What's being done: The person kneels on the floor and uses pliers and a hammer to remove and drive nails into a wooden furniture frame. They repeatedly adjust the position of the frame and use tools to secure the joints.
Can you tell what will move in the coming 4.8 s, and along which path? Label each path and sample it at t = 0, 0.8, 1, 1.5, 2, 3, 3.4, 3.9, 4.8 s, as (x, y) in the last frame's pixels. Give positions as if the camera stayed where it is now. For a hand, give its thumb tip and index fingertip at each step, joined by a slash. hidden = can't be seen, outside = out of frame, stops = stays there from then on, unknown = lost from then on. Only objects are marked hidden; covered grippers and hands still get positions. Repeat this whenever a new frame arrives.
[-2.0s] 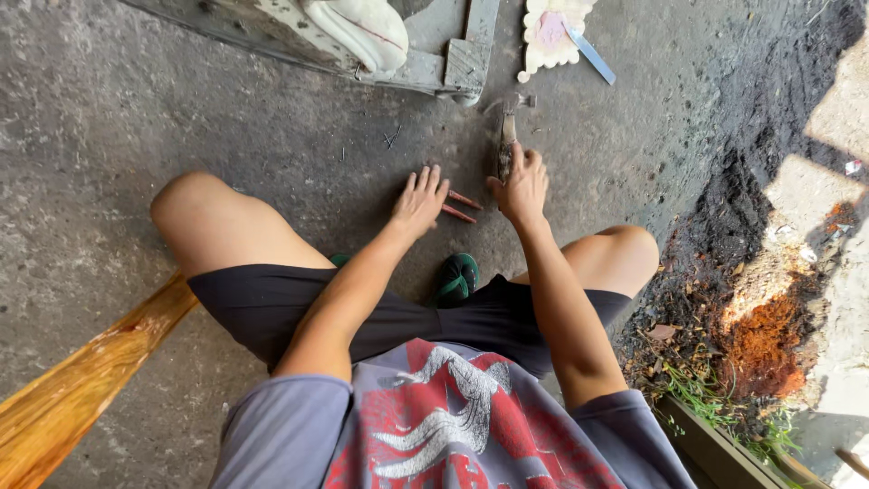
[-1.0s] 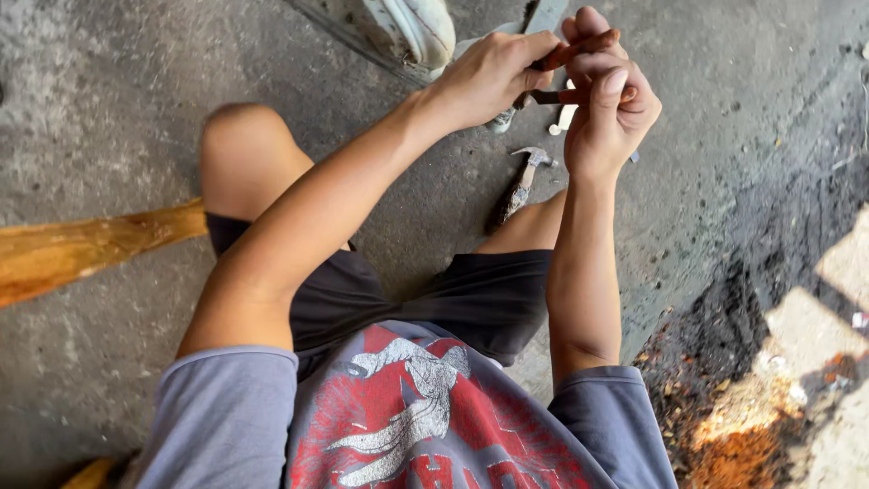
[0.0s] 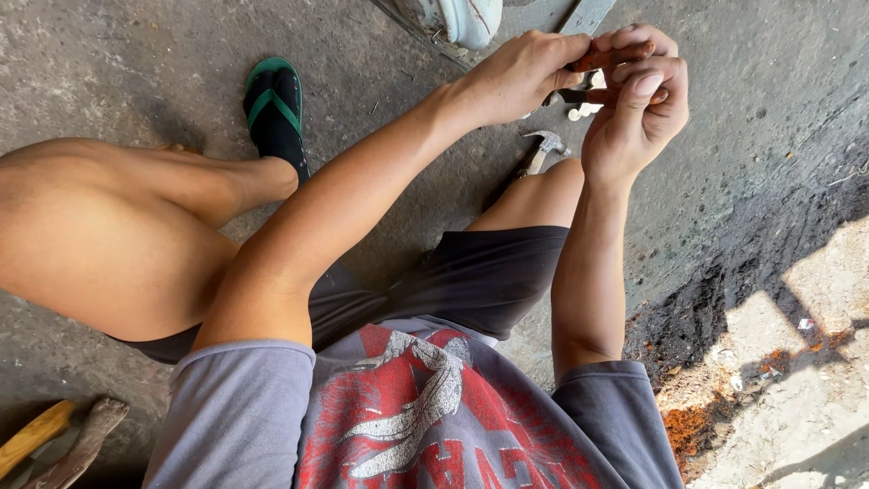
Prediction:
pincer pliers with orange handles: (592, 77) (588, 81) (597, 110) (642, 54) (606, 90) (602, 90) (581, 87) (636, 16) (684, 168)
left hand: (580, 78)/(572, 67) (562, 135)/outside (591, 129)/(650, 0) (664, 46)/outside (595, 76)/(612, 62) (582, 79)/(597, 65) (573, 87)/(586, 66) (548, 70)/(555, 43) (583, 171)/(584, 180)
right hand: (648, 82)/(623, 81) (669, 56)/(626, 64) (644, 32)/(609, 67) outside/(688, 23) (697, 61)/(651, 45) (649, 111)/(669, 40) (677, 59)/(620, 56) outside (802, 158)/(771, 124)

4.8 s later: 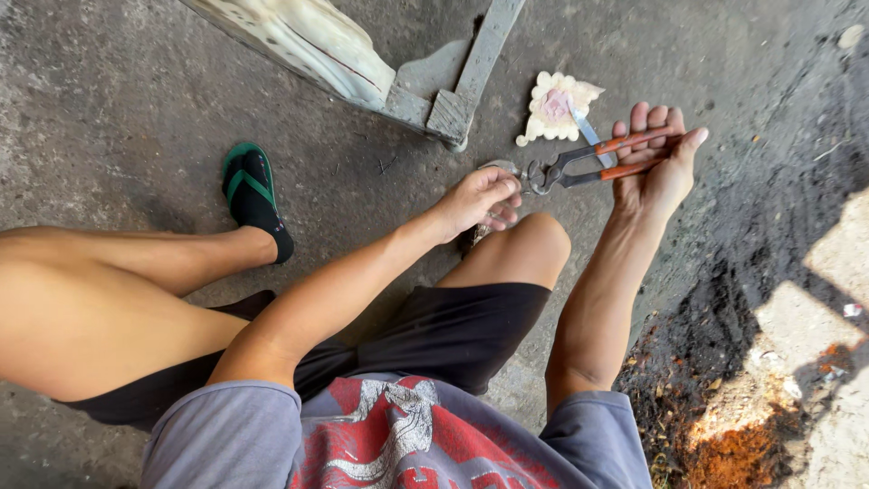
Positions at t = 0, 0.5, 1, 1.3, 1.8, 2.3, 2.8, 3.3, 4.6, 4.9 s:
pincer pliers with orange handles: (597, 162) (575, 194) (549, 233) (532, 226) stops
claw hammer with wooden handle: (478, 234) (478, 234) (478, 234) (478, 234) (478, 234) (478, 234) (497, 189) (513, 219) (454, 194) (453, 194)
small metal nail: (520, 186) (520, 204) (490, 206) (473, 207) (486, 215) (422, 206) hidden hidden hidden hidden
left hand: (511, 184)/(515, 191) (516, 208)/(511, 210) (474, 211)/(475, 220) (467, 207)/(467, 206) (483, 217)/(481, 212) (403, 210)/(409, 197) (293, 149)/(290, 133) (328, 106)/(319, 89) (350, 97)/(353, 86) (358, 119)/(360, 108)
right hand: (713, 132)/(671, 107) (664, 176)/(634, 153) (609, 231)/(592, 212) (597, 215)/(599, 209) (488, 216)/(494, 214) (429, 210)/(434, 202) (463, 211)/(496, 211) (509, 252)/(535, 252) (421, 232)/(438, 212) (409, 227)/(430, 209)

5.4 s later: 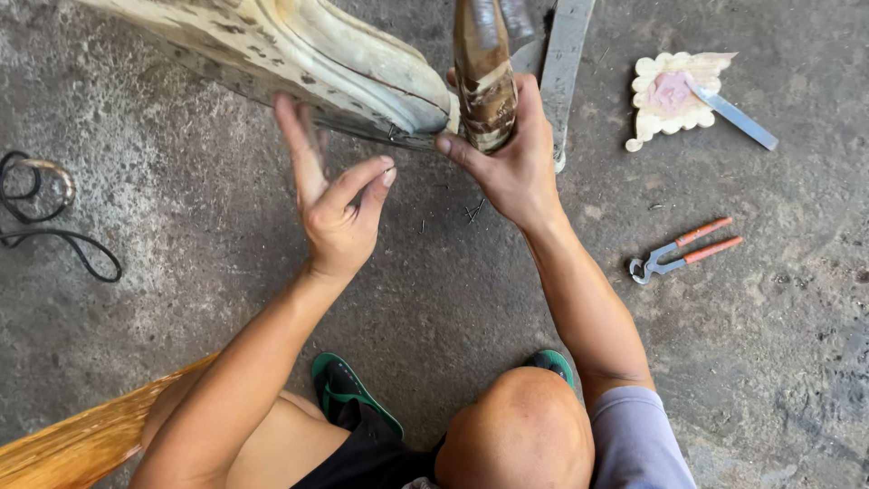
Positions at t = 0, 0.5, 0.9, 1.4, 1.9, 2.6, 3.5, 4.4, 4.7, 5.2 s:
claw hammer with wooden handle: (486, 68) (489, 83) (574, 116) (567, 204) (521, 218) (489, 235) (508, 247) (544, 246) (558, 244) (531, 225)
small metal nail: (392, 168) (392, 170) hidden hidden hidden (429, 138) (432, 140) (428, 130) stops
left hand: (391, 172)/(387, 166) (395, 175)/(391, 168) (422, 152)/(419, 148) (424, 141)/(421, 137) (430, 138)/(428, 134) (434, 136)/(429, 132) (433, 134)/(426, 133) (422, 145)/(307, 109) (422, 142)/(319, 107) (418, 148)/(325, 109)
right hand: (438, 144)/(481, 86) (432, 129)/(478, 79) (501, 192)/(543, 158) (500, 260)/(530, 228) (483, 264)/(511, 237) (470, 260)/(507, 226) (472, 256)/(498, 237) (498, 277)/(527, 253) (510, 278)/(534, 254) (496, 266)/(523, 232)

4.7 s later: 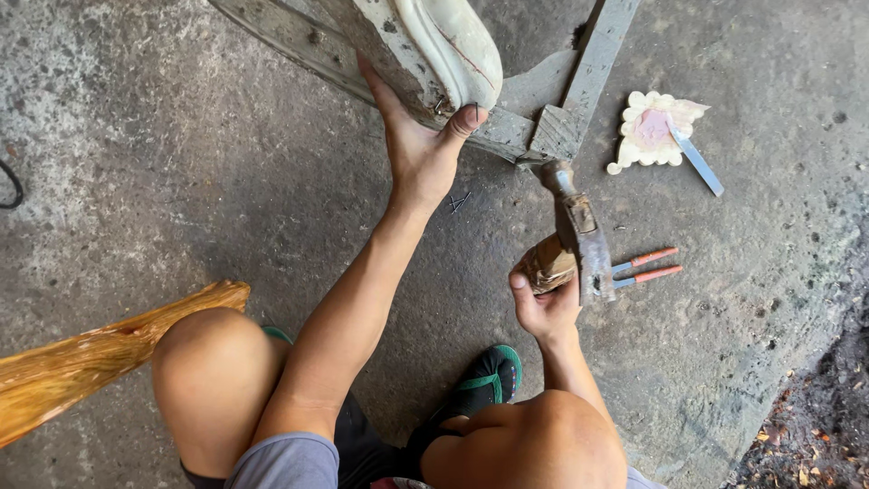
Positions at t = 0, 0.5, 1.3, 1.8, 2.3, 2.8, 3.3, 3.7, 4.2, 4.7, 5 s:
claw hammer with wooden handle: (568, 247) (551, 224) (538, 230) (534, 203) (534, 254) (524, 282) (556, 302) (535, 235) (565, 302) (554, 255) (561, 272)
left hand: (478, 121)/(357, 55) (470, 126)/(361, 60) (470, 124)/(367, 66) (469, 123)/(368, 69) (470, 122)/(368, 68) (471, 124)/(369, 72) (469, 117)/(367, 68) (468, 123)/(371, 73) (466, 125)/(370, 75) (468, 119)/(373, 66) (469, 120)/(372, 67)
right hand: (513, 272)/(536, 253) (503, 259)/(535, 230) (501, 258)/(534, 233) (501, 244)/(531, 226) (496, 249)/(516, 237) (490, 251)/(523, 232) (496, 269)/(517, 246) (499, 240)/(509, 240) (496, 258)/(531, 241) (495, 239)/(523, 233) (508, 264)/(537, 249)

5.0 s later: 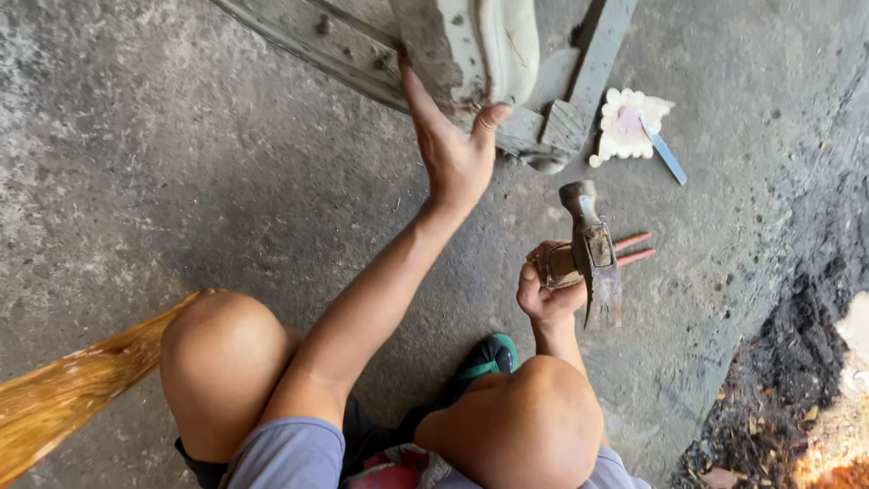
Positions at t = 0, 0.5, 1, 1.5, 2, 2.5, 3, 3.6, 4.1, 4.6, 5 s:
claw hammer with wooden handle: (577, 258) (563, 254) (567, 232) (611, 272) (572, 189) (576, 226) (576, 275) (575, 224) (565, 243) (577, 269) (527, 175)
left hand: (504, 113)/(401, 58) (499, 111)/(398, 63) (494, 108)/(400, 62) (494, 100)/(402, 56) (488, 106)/(401, 58) (489, 101)/(402, 59) (487, 101)/(401, 51) (487, 105)/(401, 61) (491, 105)/(398, 58) stops
right hand: (525, 253)/(551, 238) (523, 272)/(542, 255) (522, 247)/(556, 222) (533, 229)/(563, 218) (533, 228)/(565, 221) (522, 232)/(548, 230) (523, 242)/(557, 229) (537, 242)/(574, 229) (521, 203)/(569, 187) (516, 228)/(564, 208) (520, 208)/(553, 182)

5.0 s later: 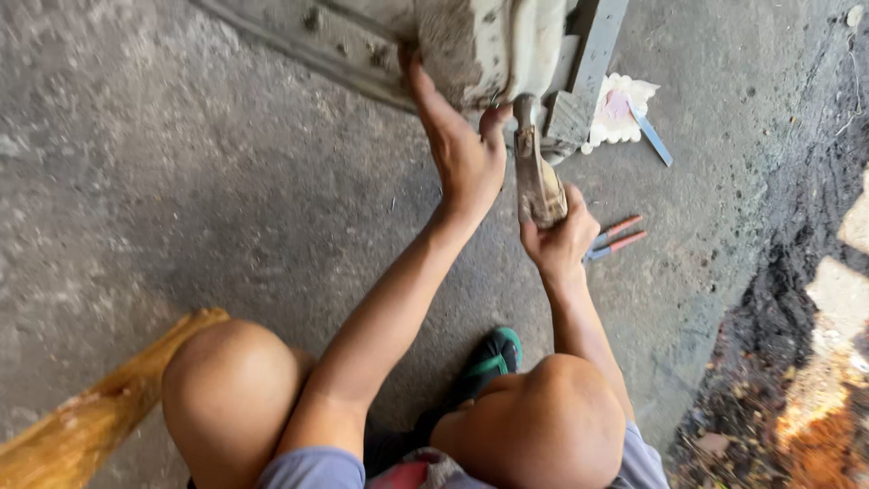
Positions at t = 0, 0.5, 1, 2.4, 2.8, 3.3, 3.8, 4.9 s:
claw hammer with wooden handle: (538, 174) (563, 266) (575, 269) (540, 306) (587, 284) (633, 253) (815, 173) (764, 218)
small metal nail: hidden hidden hidden hidden (458, 186) (494, 183) (548, 178) (580, 113)
left hand: (513, 103)/(411, 59) (509, 106)/(407, 65) (519, 114)/(406, 62) (544, 208)/(533, 206) (452, 187)/(449, 186) (455, 184)/(452, 185) (540, 179)/(545, 171) (583, 116)/(580, 111)
right hand: (532, 207)/(565, 179) (538, 278)/(555, 271) (552, 293)/(570, 284) (530, 332)/(550, 321) (570, 316)/(583, 312) (616, 290)/(633, 286) (775, 213)/(771, 224) (737, 282)/(733, 282)

